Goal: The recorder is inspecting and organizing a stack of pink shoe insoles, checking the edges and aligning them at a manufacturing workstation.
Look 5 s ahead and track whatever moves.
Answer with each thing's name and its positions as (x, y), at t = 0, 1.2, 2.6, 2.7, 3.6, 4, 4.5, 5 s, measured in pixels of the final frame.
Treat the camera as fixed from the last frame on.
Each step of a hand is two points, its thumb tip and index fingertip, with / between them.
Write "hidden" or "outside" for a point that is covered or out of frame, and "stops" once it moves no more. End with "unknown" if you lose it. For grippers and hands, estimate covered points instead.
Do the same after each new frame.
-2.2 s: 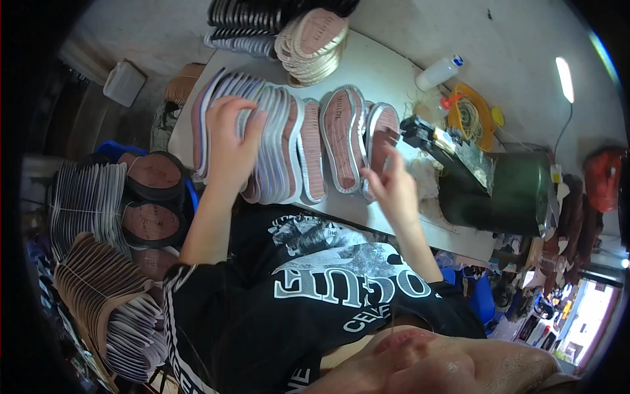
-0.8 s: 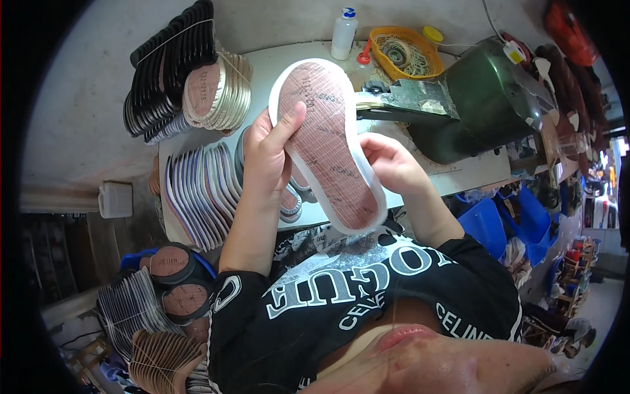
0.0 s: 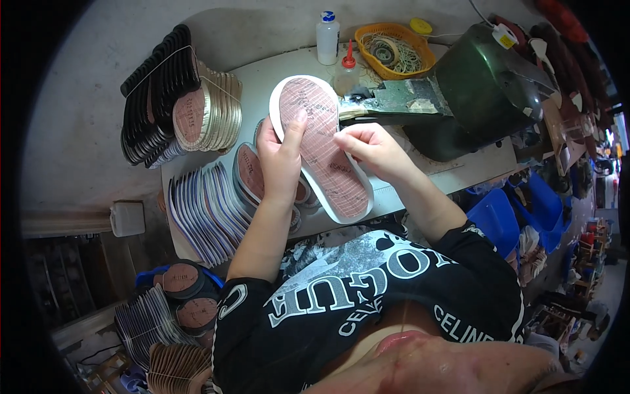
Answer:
pink insole with silver-white trim: (321, 150) (299, 162) (324, 145) (327, 146) (330, 112) (321, 98) (298, 110) (298, 143)
left hand: (302, 116)/(302, 110) (248, 139)/(265, 126) (302, 110)/(298, 103) (306, 109)/(303, 103) (313, 80)/(304, 80) (323, 113)/(328, 94) (319, 115)/(305, 113) (327, 116)/(317, 130)
right hand: (339, 139)/(334, 154) (347, 215)/(323, 211) (329, 119)/(328, 137) (333, 119)/(331, 138) (359, 152)/(344, 165) (343, 122)/(324, 134) (348, 110)/(324, 127) (343, 112)/(327, 126)

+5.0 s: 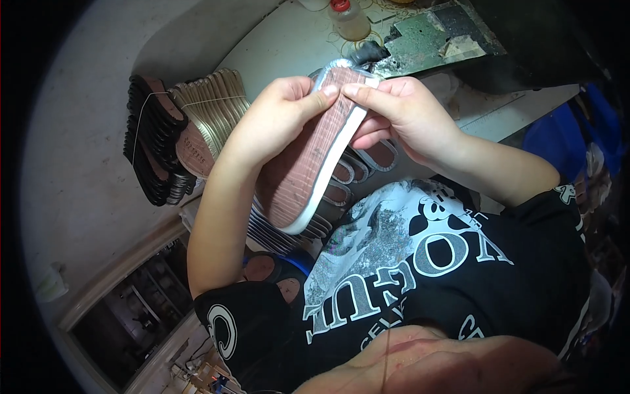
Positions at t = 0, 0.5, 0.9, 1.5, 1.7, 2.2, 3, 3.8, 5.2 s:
pink insole with silver-white trim: (313, 146) (384, 130) (355, 111) (336, 94) (330, 90) (321, 100) (359, 126) (341, 107) (319, 143)
left hand: (338, 92)/(334, 108) (348, 81)/(336, 132) (318, 56)/(300, 94) (340, 86)/(322, 74) (325, 77)/(287, 43) (318, 85)/(302, 86) (349, 96)/(342, 128) (315, 74)/(312, 105) (269, 186)/(234, 199)
right hand: (353, 88)/(341, 109) (404, 156)/(392, 157) (381, 144)/(364, 138) (356, 147)/(348, 154) (354, 129)/(341, 137) (356, 93)/(337, 117) (365, 141)/(353, 127) (368, 124)/(352, 136) (292, 200)/(301, 195)

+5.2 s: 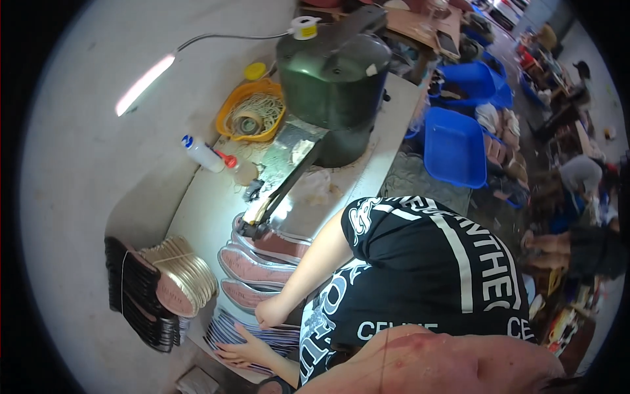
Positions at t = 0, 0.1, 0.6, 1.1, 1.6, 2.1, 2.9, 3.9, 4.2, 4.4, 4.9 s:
pink insole with silver-white trim: (254, 320) (252, 312) (236, 318) (240, 258) (255, 252) (260, 256) (256, 242) (244, 214) (237, 221) (226, 232) (256, 267)
left hand: (239, 320)/(214, 340) (233, 321)/(210, 338) (219, 322)/(218, 303) (230, 276)/(232, 260) (222, 246)/(211, 238) (220, 241)/(216, 222) (223, 226)/(218, 220) (234, 194)/(214, 171) (246, 215)/(233, 212) (246, 216)/(234, 222) (248, 218)/(253, 238)
right hand: (262, 325)/(268, 320) (253, 318)/(261, 315) (258, 322)/(266, 314) (277, 290)/(268, 285) (255, 252)/(266, 250) (243, 236)/(265, 252) (268, 233)/(278, 241) (265, 220)/(258, 231) (259, 212)/(255, 232) (256, 206)/(254, 229) (256, 211)/(257, 228)

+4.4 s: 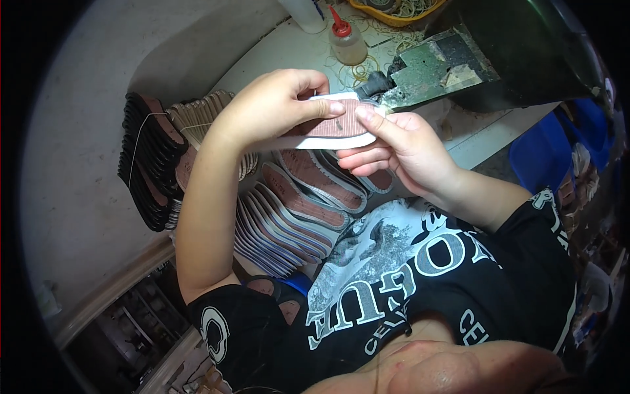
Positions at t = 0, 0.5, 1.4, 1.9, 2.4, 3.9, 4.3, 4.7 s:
pink insole with silver-white trim: (303, 123) (325, 182) (353, 127) (342, 119) (326, 115) (351, 139) (308, 173) (311, 169)
left hand: (339, 112)/(316, 110) (341, 115)/(335, 140) (322, 86)/(322, 93) (337, 102)/(302, 90) (322, 101)/(317, 86) (332, 115)/(317, 142) (231, 172)/(272, 192) (241, 238)/(235, 242)
right hand: (366, 109)/(344, 134) (361, 115)/(349, 134) (373, 153)/(361, 148) (369, 173)/(357, 180) (363, 130)/(347, 142) (403, 172)/(398, 184) (358, 193)/(357, 200) (350, 210)/(353, 188)

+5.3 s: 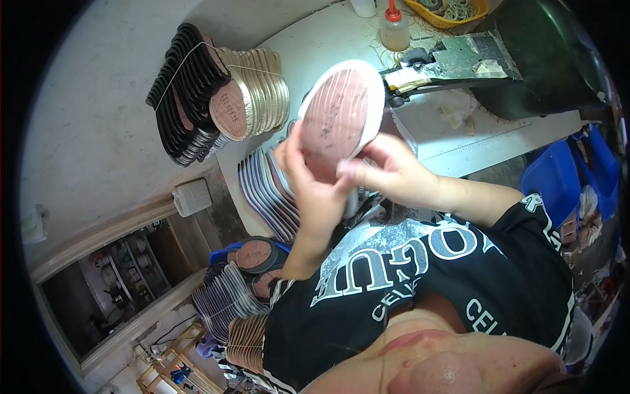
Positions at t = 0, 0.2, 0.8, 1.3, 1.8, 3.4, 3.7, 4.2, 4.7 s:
pink insole with silver-white trim: (337, 128) (351, 120) (361, 121) (380, 117) (371, 143) (378, 134) (375, 133) (374, 127) (384, 107)
left hand: (350, 167)/(288, 128) (353, 152)/(301, 98) (358, 105)/(338, 83) (341, 76)/(334, 68) (332, 110)/(337, 90) (348, 96)/(334, 79) (371, 94)/(304, 72) (373, 78)/(304, 51) (367, 57)/(313, 47)
right hand: (352, 170)/(336, 148) (373, 132)/(356, 122) (379, 133)/(372, 137) (412, 79)/(392, 116) (386, 131)/(377, 156) (375, 112)/(385, 131) (376, 120)/(381, 127) (394, 147)/(386, 151) (406, 119)/(392, 118)

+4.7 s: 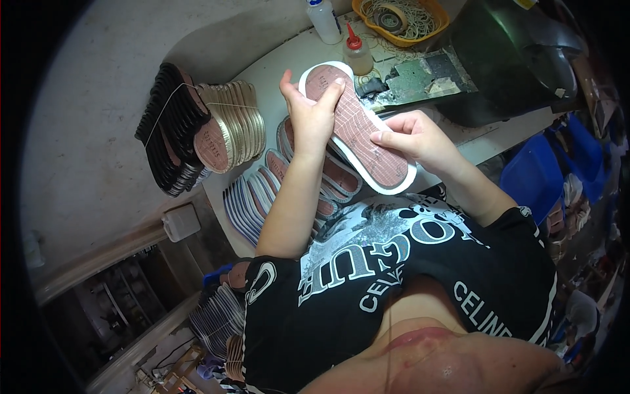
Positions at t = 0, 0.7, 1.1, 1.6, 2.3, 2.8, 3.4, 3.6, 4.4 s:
pink insole with silver-white trim: (356, 128) (357, 113) (345, 107) (328, 115) (321, 154) (367, 159) (363, 136) (351, 122) (344, 111)
left hand: (340, 82)/(292, 74) (332, 68)/(294, 68) (351, 90)/(343, 58) (346, 107)/(334, 99) (347, 117)/(333, 128) (351, 105)/(340, 129) (340, 87)/(322, 114) (333, 87)/(327, 88) (348, 98)/(343, 68)
right hand: (376, 138)/(364, 138) (390, 148)/(376, 161) (374, 125)/(360, 140) (373, 110)/(354, 130) (364, 108)/(350, 124) (368, 112)/(357, 124) (382, 164)/(368, 155) (364, 143)/(353, 134) (362, 128)/(348, 140)

